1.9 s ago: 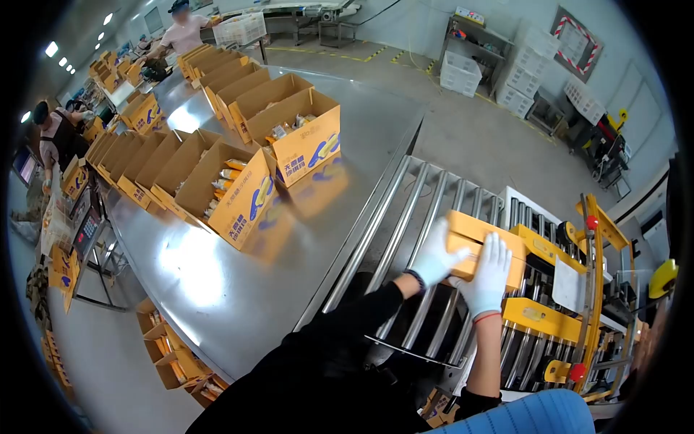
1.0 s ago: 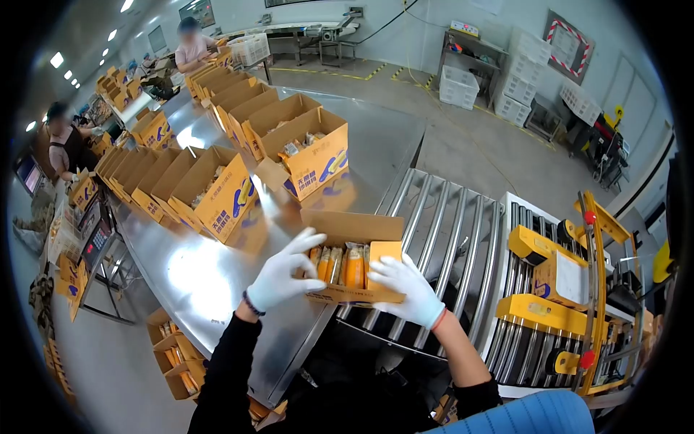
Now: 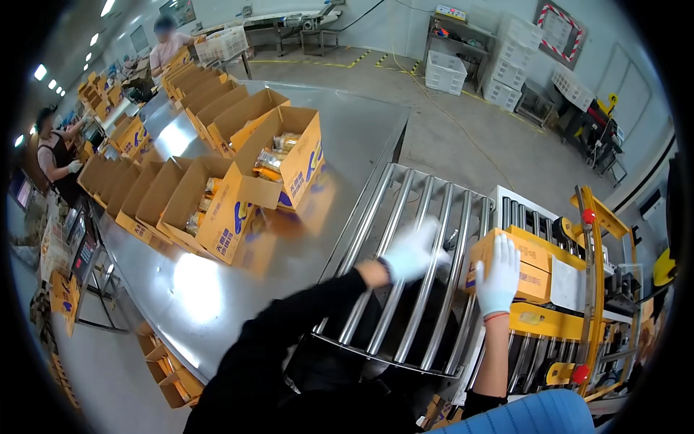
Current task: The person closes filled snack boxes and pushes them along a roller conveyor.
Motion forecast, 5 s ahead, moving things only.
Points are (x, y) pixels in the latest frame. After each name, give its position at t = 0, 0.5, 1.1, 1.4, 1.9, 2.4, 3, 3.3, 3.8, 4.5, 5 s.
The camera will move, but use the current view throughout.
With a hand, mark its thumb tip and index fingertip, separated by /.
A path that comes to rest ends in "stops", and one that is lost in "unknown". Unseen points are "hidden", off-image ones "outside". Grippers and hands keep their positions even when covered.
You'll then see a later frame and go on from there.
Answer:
yellow cardboard snack box: (514, 267) (542, 285) hidden hidden hidden hidden hidden hidden hidden hidden hidden
yellow cardboard snack box: (283, 158) (346, 223) (396, 247) (447, 252) (538, 287) (547, 300) hidden hidden hidden hidden hidden
yellow cardboard snack box: (210, 208) (210, 208) (210, 208) (210, 208) (205, 213) (310, 286) (355, 277) (506, 262) (536, 282) hidden hidden
yellow cardboard snack box: (247, 122) (247, 122) (247, 122) (247, 122) (247, 122) (247, 122) (247, 122) (247, 122) (317, 201) (375, 278) (515, 277)
left hand: (439, 246)/(435, 229) (354, 186)/(342, 171) (381, 217)/(367, 197) (428, 230)/(413, 214) (218, 217)/(210, 211) (296, 285)/(302, 276) (323, 240)/(323, 234) (456, 269)/(453, 255) (292, 229)/(290, 223) (336, 229)/(331, 218) (422, 288)/(424, 265)
right hand: (481, 265)/(500, 234) (384, 314)/(397, 279) (415, 263)/(446, 221) (442, 286)/(465, 241) (477, 281)/(485, 256) (349, 321)/(343, 287) (384, 322)/(394, 279) (467, 265)/(478, 237) (402, 288)/(434, 246) (381, 316)/(406, 269) (478, 279)/(501, 245)

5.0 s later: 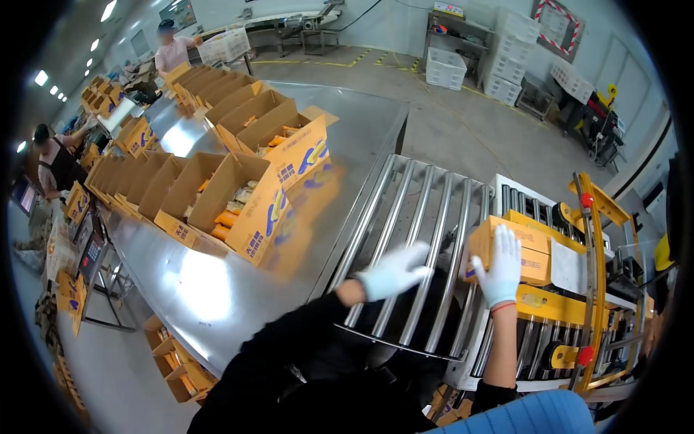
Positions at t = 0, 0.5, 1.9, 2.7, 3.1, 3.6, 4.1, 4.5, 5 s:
yellow cardboard snack box: (512, 252) (543, 272) hidden hidden hidden hidden hidden hidden hidden
yellow cardboard snack box: (241, 206) (298, 248) (525, 252) (538, 276) hidden hidden hidden hidden hidden
yellow cardboard snack box: (193, 195) (193, 195) (229, 201) (295, 255) (399, 232) (531, 246) (549, 266) hidden hidden
yellow cardboard snack box: (287, 143) (287, 143) (287, 143) (287, 143) (287, 143) (295, 144) (361, 241) (363, 242) (497, 240)
left hand: (423, 267)/(425, 245) (301, 231)/(299, 227) (243, 202)/(234, 200) (286, 245)/(272, 234) (374, 215)/(369, 206) (296, 151)/(287, 138) (315, 259)/(314, 245) (342, 226)/(332, 212) (461, 262)/(456, 248)
right hand: (479, 261)/(499, 226) (367, 311)/(367, 266) (480, 254)/(490, 229) (333, 264)/(326, 223) (421, 287)/(431, 247) (486, 257)/(489, 235) (379, 292)/(394, 252) (383, 263)/(394, 219) (461, 262)/(488, 219)

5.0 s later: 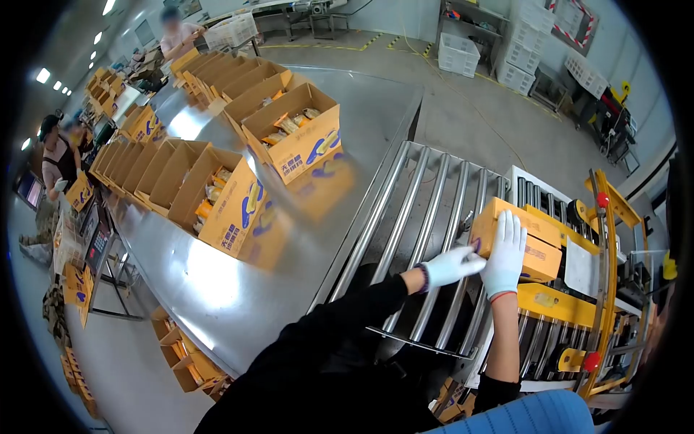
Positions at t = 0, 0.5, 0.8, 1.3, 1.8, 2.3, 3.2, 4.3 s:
yellow cardboard snack box: (517, 240) (554, 292) (554, 292) hidden hidden hidden hidden hidden
yellow cardboard snack box: (221, 200) (229, 204) (338, 258) (368, 253) (525, 238) (560, 268) hidden hidden
yellow cardboard snack box: (295, 131) (295, 131) (295, 131) (295, 131) (295, 131) (314, 165) (410, 254) (570, 281)
yellow cardboard snack box: (178, 177) (178, 177) (178, 177) (178, 177) (178, 177) (178, 177) (178, 177) (345, 259)
left hand: (477, 258)/(471, 243) (241, 233)/(235, 230) (304, 293)/(302, 284) (338, 228)/(330, 214) (445, 242)/(441, 223) (346, 172)/(333, 173) (380, 208)/(367, 198) (293, 223)/(289, 208)
right hand: (476, 257)/(506, 215) (445, 266)/(453, 240) (370, 300)/(369, 262) (384, 292)/(400, 244) (491, 251)/(524, 218) (441, 291)/(455, 260) (423, 306)/(441, 260) (369, 316)/(377, 272)

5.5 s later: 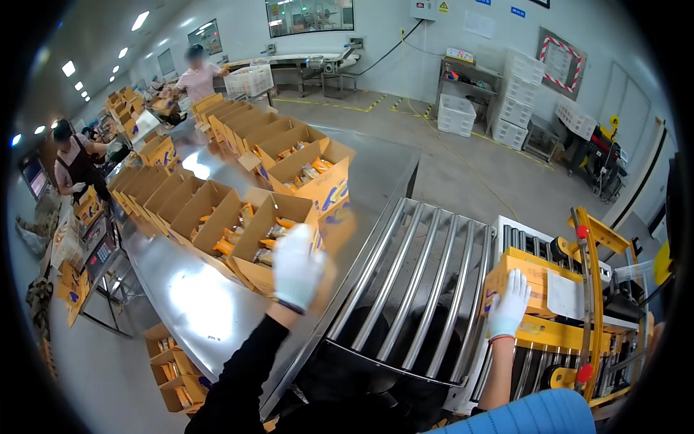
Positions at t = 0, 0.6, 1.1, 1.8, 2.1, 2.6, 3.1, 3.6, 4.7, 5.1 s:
yellow cardboard snack box: (522, 285) (546, 296) hidden hidden hidden hidden hidden hidden hidden hidden
yellow cardboard snack box: (275, 241) (364, 282) (414, 260) (547, 279) (547, 279) hidden hidden hidden hidden hidden
yellow cardboard snack box: (313, 177) (313, 177) (313, 177) (328, 181) (408, 261) (416, 258) (487, 279) (529, 290) hidden hidden
yellow cardboard snack box: (228, 229) (228, 229) (228, 229) (228, 229) (228, 229) (228, 229) (228, 229) (251, 236) (458, 263) (517, 267)
left hand: (330, 258)/(321, 237) (366, 281)/(362, 276) (409, 259)/(402, 248) (342, 208)/(328, 212) (373, 211)/(364, 208) (403, 245)/(390, 236) (456, 284)/(448, 272) (264, 263)/(261, 265) (433, 256)/(426, 244) (339, 242)/(335, 224)
right hand: (494, 296)/(510, 271) (399, 316)/(406, 293) (431, 324)/(452, 283) (465, 305)/(472, 283) (402, 316)/(425, 278) (424, 279)/(438, 245) (450, 297)/(468, 260) (469, 300)/(477, 276) (450, 308)/(470, 266) (493, 293)/(511, 264)

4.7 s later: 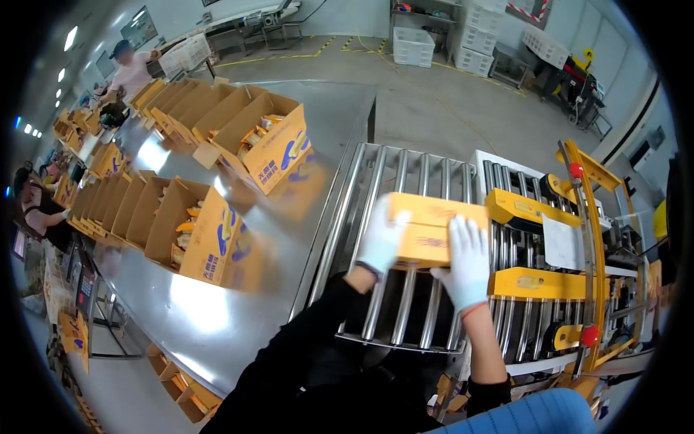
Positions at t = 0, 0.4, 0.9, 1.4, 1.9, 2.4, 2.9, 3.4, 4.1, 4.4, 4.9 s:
yellow cardboard snack box: (436, 231) (512, 228) (549, 259) hidden hidden hidden hidden hidden hidden hidden hidden
yellow cardboard snack box: (194, 229) (194, 229) (298, 272) (301, 264) (467, 225) (546, 270) (546, 270) hidden hidden hidden hidden
yellow cardboard snack box: (264, 141) (264, 141) (264, 141) (264, 141) (264, 141) (270, 147) (345, 254) (360, 257) (520, 250) (537, 262) hidden
yellow cardboard snack box: (149, 213) (149, 213) (149, 213) (149, 213) (149, 213) (149, 213) (149, 213) (149, 213) (206, 217) (302, 242) (323, 255)
left hand: (405, 215)/(394, 200) (286, 221)/(276, 202) (248, 246)/(241, 229) (290, 231)/(277, 218) (437, 243)/(427, 222) (271, 177)/(265, 179) (332, 247)/(331, 236) (327, 217)/(321, 207) (214, 247)/(203, 235) (261, 299)/(258, 287) (279, 244)/(263, 234)
right hand: (434, 272)/(452, 223) (483, 248)/(500, 214) (337, 321)/(336, 282) (339, 271)/(345, 221) (435, 254)/(460, 207) (426, 266)/(435, 237) (384, 285)/(381, 261) (384, 302)/(398, 256) (460, 255)/(458, 237) (356, 295)/(363, 249) (343, 267)/(343, 215)

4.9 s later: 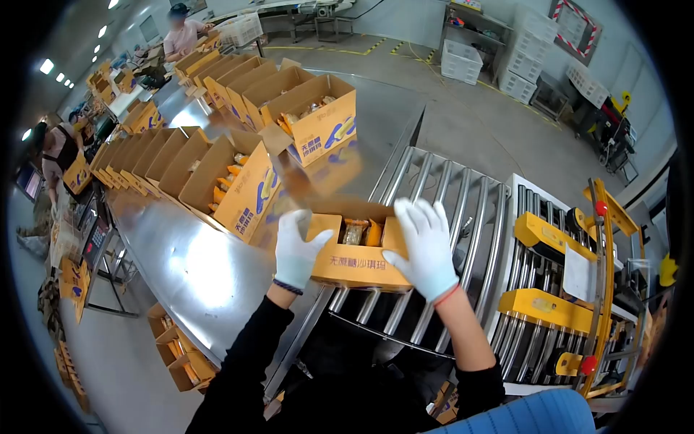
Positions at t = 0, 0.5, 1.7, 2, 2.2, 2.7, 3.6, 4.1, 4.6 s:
yellow cardboard snack box: (358, 246) (511, 247) hidden hidden hidden hidden hidden hidden hidden
yellow cardboard snack box: (231, 184) (231, 184) (352, 240) (384, 249) (490, 241) (546, 266) hidden hidden hidden
yellow cardboard snack box: (312, 118) (312, 118) (312, 118) (312, 118) (312, 118) (344, 135) (426, 251) (536, 260) (559, 276)
yellow cardboard snack box: (184, 166) (184, 166) (184, 166) (184, 166) (184, 166) (184, 166) (184, 166) (184, 166) (341, 260)
left hand: (326, 226)/(310, 214) (475, 265)/(468, 247) (339, 216)/(328, 205) (357, 214)/(359, 205) (457, 229)/(448, 213) (354, 152)/(342, 155) (408, 214)/(404, 200) (391, 244)/(387, 221) (286, 283)/(287, 273)
right hand: (387, 258)/(400, 208) (473, 261)/(503, 223) (375, 260)/(386, 218) (397, 302)/(412, 257) (463, 269)/(496, 231) (477, 284)/(470, 267) (420, 296)/(449, 255) (506, 266)/(527, 240) (376, 286)/(405, 250)

